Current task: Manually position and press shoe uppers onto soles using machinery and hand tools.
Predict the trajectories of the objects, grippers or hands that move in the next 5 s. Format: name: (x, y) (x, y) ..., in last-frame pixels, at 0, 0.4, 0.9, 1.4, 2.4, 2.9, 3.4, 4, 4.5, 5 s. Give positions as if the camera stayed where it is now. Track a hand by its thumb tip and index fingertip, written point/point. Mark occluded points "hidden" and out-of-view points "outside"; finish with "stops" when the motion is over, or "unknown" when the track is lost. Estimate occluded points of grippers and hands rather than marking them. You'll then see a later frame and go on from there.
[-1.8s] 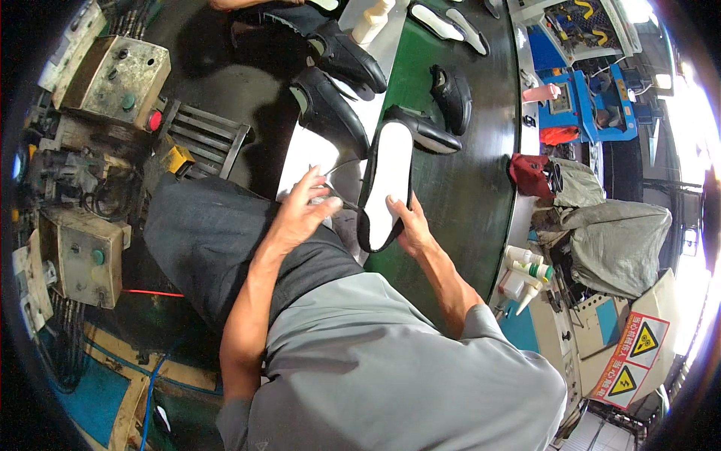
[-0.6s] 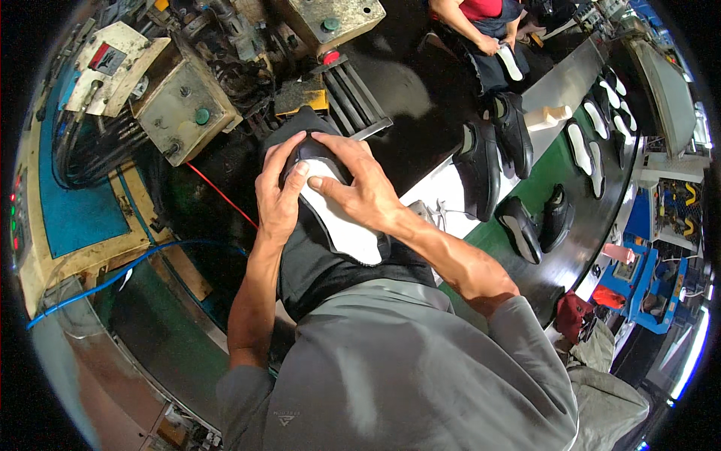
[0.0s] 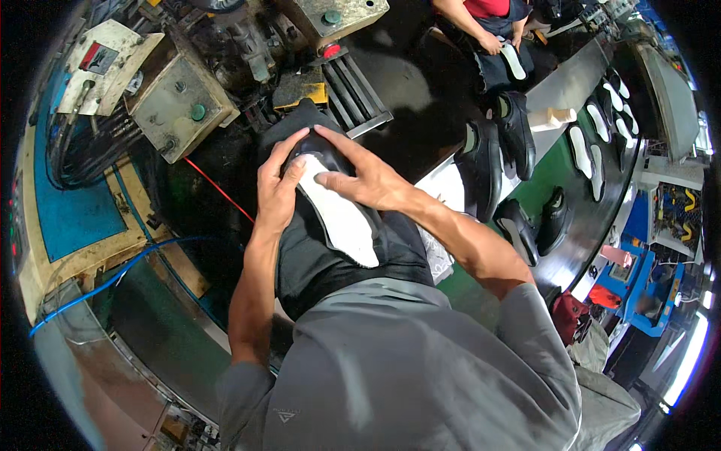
black shoe with white insole: (338, 205) (352, 202) (353, 192) (359, 163) outside outside outside outside hidden hidden
black shoe with white insole: hidden (233, 12) (233, 12) (233, 12) (201, 192) (238, 223) (270, 200) (273, 182) (245, 149) (247, 196)
left hand: (305, 161)/(307, 134) (317, 163)/(315, 140) (344, 220)/(326, 189) (316, 187)/(320, 165) (153, 199)/(207, 169) (195, 223)/(245, 201) (236, 186)/(269, 179) (239, 164)/(266, 164) (206, 142)/(231, 130) (234, 228)/(220, 194)
right hand: (321, 185)/(322, 129) (331, 173)/(336, 129) (364, 229)/(375, 178) (373, 232)/(362, 191) (228, 35)/(215, 1) (207, 57)/(201, 17) (187, 21)/outside (167, 3)/outside (253, 113)/(258, 93) (261, 190)/(257, 192)

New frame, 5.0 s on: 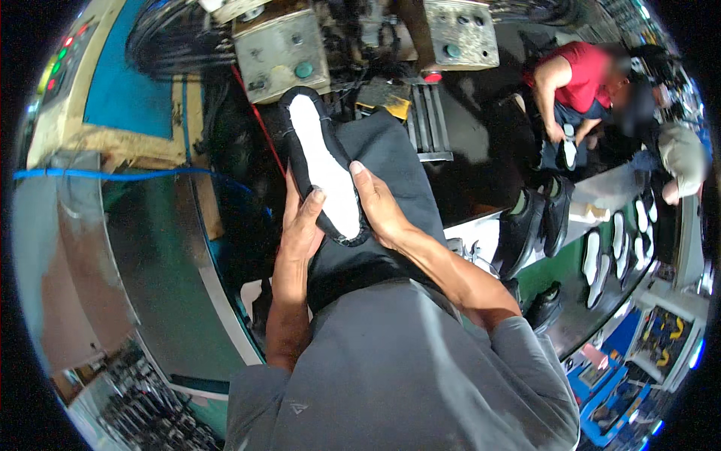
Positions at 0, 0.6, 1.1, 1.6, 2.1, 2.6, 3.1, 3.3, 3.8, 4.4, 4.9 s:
black shoe with white insole: (323, 167) (268, 225) hidden hidden hidden hidden hidden hidden hidden hidden hidden
black shoe with white insole: (542, 301) (542, 301) (542, 301) (503, 308) (511, 311) (492, 257) (455, 239) (456, 234) (438, 231) (452, 196) outside
left hand: (317, 187)/(307, 152) (255, 237)/(274, 218) (173, 199)/(176, 190) (325, 146)/(327, 138) (478, 219)/(484, 200) (411, 162)/(425, 147) (395, 168)/(405, 157) (410, 171)/(417, 162) (400, 169)/(409, 154) (367, 117)/(370, 114) outside
right hand: (353, 167)/(337, 168) (332, 216)/(327, 219) (396, 207)/(388, 197) (487, 328)/(514, 314) (496, 307)/(499, 306) (414, 215)/(437, 176) (422, 194)/(422, 166) (422, 194)/(426, 174) (428, 192)/(427, 178) (419, 253)/(426, 218) (439, 97)/(442, 48)

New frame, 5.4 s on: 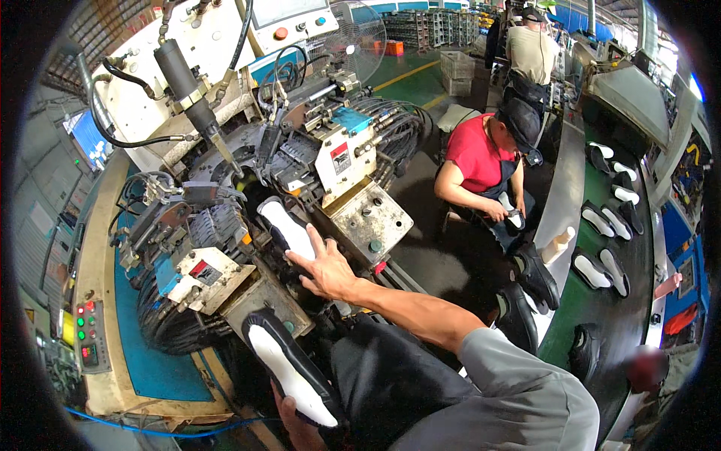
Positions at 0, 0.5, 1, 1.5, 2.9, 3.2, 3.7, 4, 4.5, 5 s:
black shoe with white insole: (291, 372) (326, 401) (326, 369) (322, 348) (202, 445) stops
black shoe with white insole: (288, 233) (280, 239) (252, 204) (252, 209) hidden (250, 210) stops
black shoe with white insole: (585, 352) (585, 352) (585, 352) (585, 352) (585, 352) (585, 352) (576, 364) (573, 369) (457, 374) (412, 397)
left hand: (286, 395)/(276, 366) (310, 408)/(304, 379) (325, 397)/(315, 372) (330, 378)/(305, 350) (256, 429)/(245, 422) (373, 361)/(371, 350) (401, 359)/(399, 348) (459, 360)/(459, 345) (423, 320)/(439, 315) (392, 371)/(379, 352)
right hand: (303, 282)/(285, 257) (296, 286)/(280, 259) (259, 239)/(245, 211) (255, 241)/(242, 212) (416, 388)/(410, 378) (546, 359)/(552, 350) (567, 382)/(573, 381) (567, 380)/(566, 380) (454, 394)/(459, 362) (397, 388)/(396, 349)

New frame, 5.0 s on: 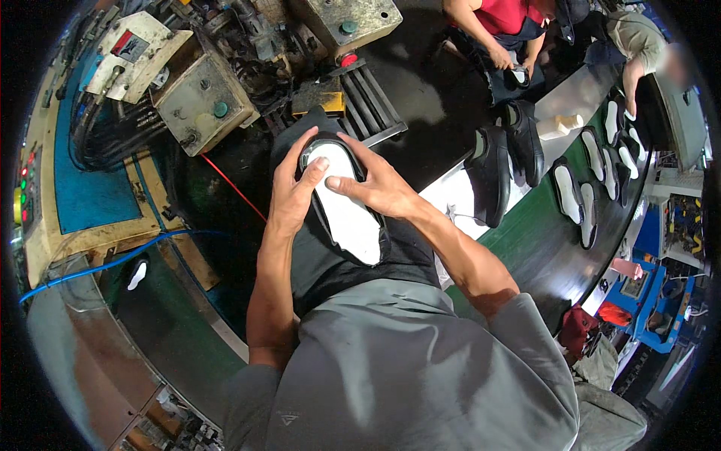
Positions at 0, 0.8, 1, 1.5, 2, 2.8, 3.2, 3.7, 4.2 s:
black shoe with white insole: outside outside outside outside outside outside outside (213, 21) (207, 162)
black shoe with white insole: (344, 201) (358, 192) (363, 191) (365, 191) (360, 191) (359, 178) (362, 164) outside outside
left hand: (327, 157)/(320, 133) (317, 164)/(319, 135) (331, 154)/(329, 129) (343, 152)/(340, 131) (345, 220)/(335, 192) (314, 136)/(317, 131) (294, 118)/(306, 125) (190, 36)/(201, 21) (191, 202)/(222, 171)
right hand: (329, 186)/(343, 138) (349, 180)/(346, 127) (337, 176)/(341, 125) (349, 159)/(355, 127) (380, 224)/(383, 190) (381, 242)/(355, 221) (386, 237)/(364, 205) (299, 69)/(271, 28) (247, 48)/(227, 18)

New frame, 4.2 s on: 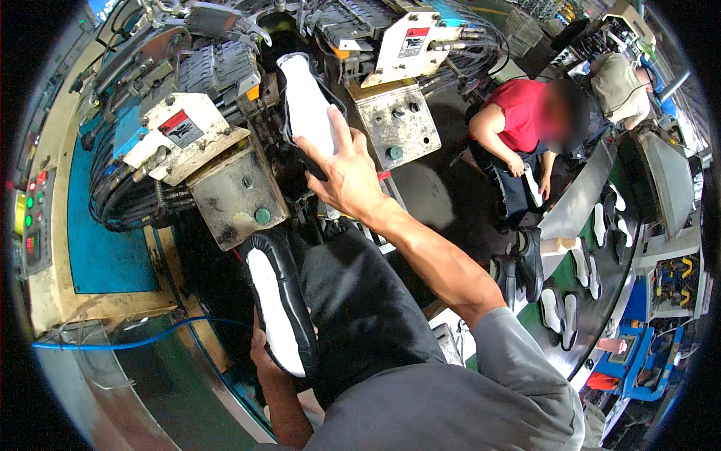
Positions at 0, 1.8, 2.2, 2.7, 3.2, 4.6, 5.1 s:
black shoe with white insole: (281, 304) (216, 384) hidden hidden hidden hidden hidden
black shoe with white insole: (309, 110) (327, 147) stops
black shoe with white insole: (550, 308) (550, 308) (550, 308) (550, 308) (545, 326) (408, 351) (408, 344)
left hand: (254, 329)/(276, 295) (219, 378)/(208, 372) (222, 298)/(217, 284) (383, 301)/(384, 289) (377, 297)/(379, 285) (381, 307)/(375, 278) (375, 302)/(372, 278)
right hand: (314, 178)/(299, 138) (397, 288)/(389, 274) (407, 323)/(405, 309) (533, 347)/(549, 336) (525, 328)/(545, 313) (386, 325)/(393, 279) (410, 318)/(407, 275)

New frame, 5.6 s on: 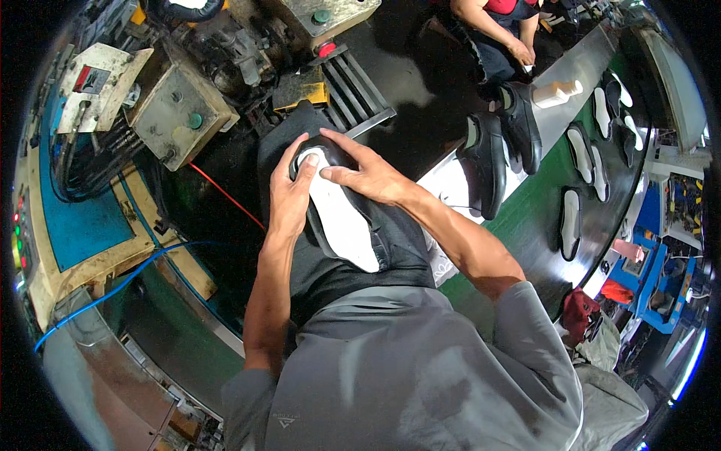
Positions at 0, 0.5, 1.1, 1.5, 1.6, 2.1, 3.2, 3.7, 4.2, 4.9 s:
black shoe with white insole: (189, 7) (189, 7) (189, 7) (189, 7) (189, 7) (189, 7) (179, 33) (227, 198) (246, 193) (249, 189)
black shoe with white insole: (340, 209) (350, 200) (343, 200) (349, 201) (348, 202) (336, 179) outside outside (219, 19) outside
left hand: (312, 157)/(310, 139) (326, 158)/(324, 139) (344, 231)/(327, 191) (350, 233)/(327, 191) (349, 234)/(324, 191) (314, 178)/(299, 159) (167, 44)/(186, 38) (212, 208)/(240, 193) (232, 202)/(248, 194) (236, 196)/(249, 184)
right hand: (323, 178)/(324, 132) (338, 164)/(346, 129) (381, 226)/(375, 190) (376, 212)/(375, 182) (380, 218)/(373, 185) (369, 247)/(340, 213) (281, 81)/(253, 38) (210, 51)/(192, 24) (257, 83)/(257, 40) (205, 56)/(189, 15)

